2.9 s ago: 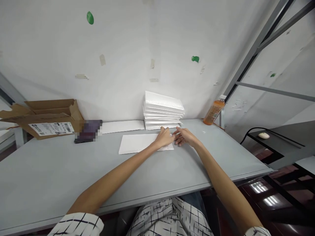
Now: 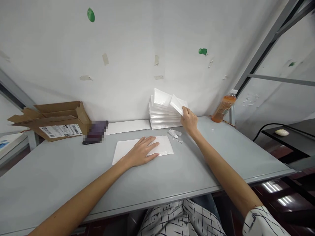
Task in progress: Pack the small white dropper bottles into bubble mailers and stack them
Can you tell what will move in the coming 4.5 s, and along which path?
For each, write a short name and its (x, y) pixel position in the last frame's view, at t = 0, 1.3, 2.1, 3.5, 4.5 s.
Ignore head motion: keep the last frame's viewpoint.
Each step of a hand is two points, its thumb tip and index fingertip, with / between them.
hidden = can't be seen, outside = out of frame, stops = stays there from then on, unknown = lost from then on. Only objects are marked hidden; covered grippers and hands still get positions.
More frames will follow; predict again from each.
white bubble mailer: (172, 102) (168, 101) (166, 106) (168, 121) (171, 127)
right hand: (186, 117)/(182, 108) (162, 105)/(164, 98) (166, 106)/(162, 106) (173, 125)/(182, 110) (171, 136)/(177, 138)

